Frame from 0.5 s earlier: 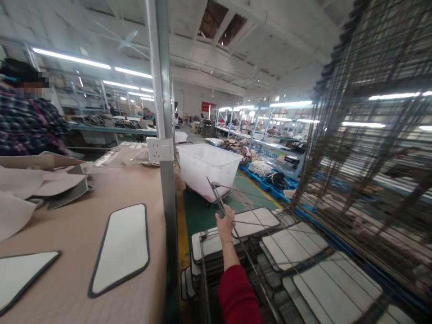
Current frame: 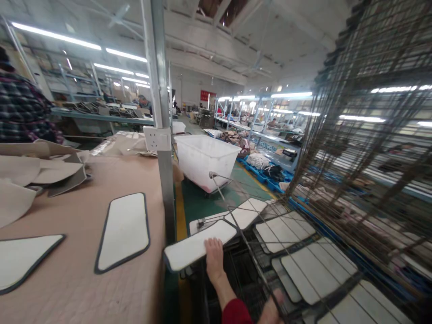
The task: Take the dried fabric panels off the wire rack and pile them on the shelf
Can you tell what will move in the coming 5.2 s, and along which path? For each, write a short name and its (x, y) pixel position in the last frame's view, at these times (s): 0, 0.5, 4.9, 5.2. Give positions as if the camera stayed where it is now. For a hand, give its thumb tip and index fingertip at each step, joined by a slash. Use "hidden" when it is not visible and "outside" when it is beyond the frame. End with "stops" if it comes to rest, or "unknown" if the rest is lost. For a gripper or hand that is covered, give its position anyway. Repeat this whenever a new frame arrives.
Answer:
hinged wire rack tray: (297, 248) outside hidden hidden
long white black-edged fabric panel: (206, 268) outside hidden hidden
right hand: (209, 244)/(204, 240) outside unknown

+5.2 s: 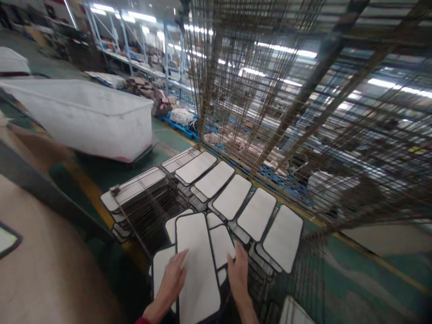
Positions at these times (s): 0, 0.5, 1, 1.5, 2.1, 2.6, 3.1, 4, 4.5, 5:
long white black-edged fabric panel: (197, 266) (196, 254) (199, 288) (199, 288) hidden hidden hidden hidden hidden hidden
white black-edged fabric panel: (232, 196) (233, 192) (189, 256) (188, 261) (157, 274) (157, 274) (157, 274) (157, 274) hidden hidden
white black-edged fabric panel: (257, 213) (257, 213) (257, 213) (254, 203) (194, 255) (196, 256) (176, 231) (176, 231) hidden hidden
white black-edged fabric panel: (283, 237) (283, 237) (283, 237) (283, 237) (283, 237) (273, 216) (190, 256) (179, 260) hidden hidden
white black-edged fabric panel: (215, 180) (215, 180) (215, 180) (215, 180) (215, 180) (215, 180) (215, 180) (209, 215) (182, 224) (182, 224)
left hand: (183, 264)/(188, 250) (183, 268)/(189, 252) (171, 251)/(176, 241) (169, 253)/(175, 244) (183, 267)/(191, 251) (175, 245)/(177, 234) (171, 260)/(176, 249) (138, 239)/(138, 230) unknown
right hand: (227, 251)/(231, 240) (233, 210)/(228, 205) (177, 301)/(176, 270) (257, 228)/(252, 215) (252, 259)/(258, 243) (280, 252)/(278, 235) (191, 263)/(186, 246) (224, 241)/(218, 232) (192, 193)/(194, 182) (201, 179)/(194, 174)

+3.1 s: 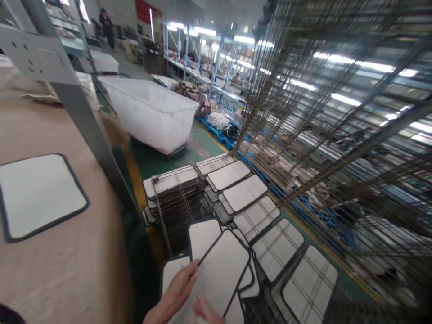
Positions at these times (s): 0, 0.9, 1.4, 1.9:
white black-edged fabric panel: (217, 277) (207, 278) hidden hidden
white black-edged fabric panel: (244, 193) (245, 237) (211, 235) (211, 235)
left hand: (197, 272)/(202, 260) (173, 239)/(173, 229) unknown
right hand: (217, 285)/(215, 264) (262, 277)/(255, 262) (223, 202)/(227, 191) (235, 189)/(228, 183)

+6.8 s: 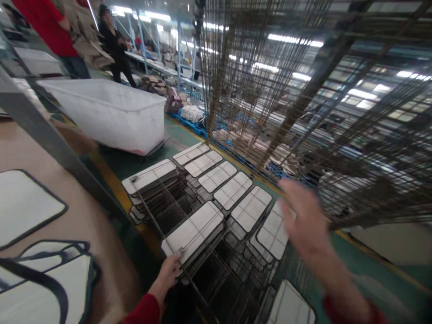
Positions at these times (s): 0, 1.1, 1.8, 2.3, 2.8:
hinged wire rack tray: hidden (212, 231) (220, 243) (227, 243) (251, 204)
right hand: (283, 209)/(280, 189) (207, 305)/(202, 296) (215, 310)/(206, 303) (216, 313)/(209, 305) (298, 277)/(278, 249)

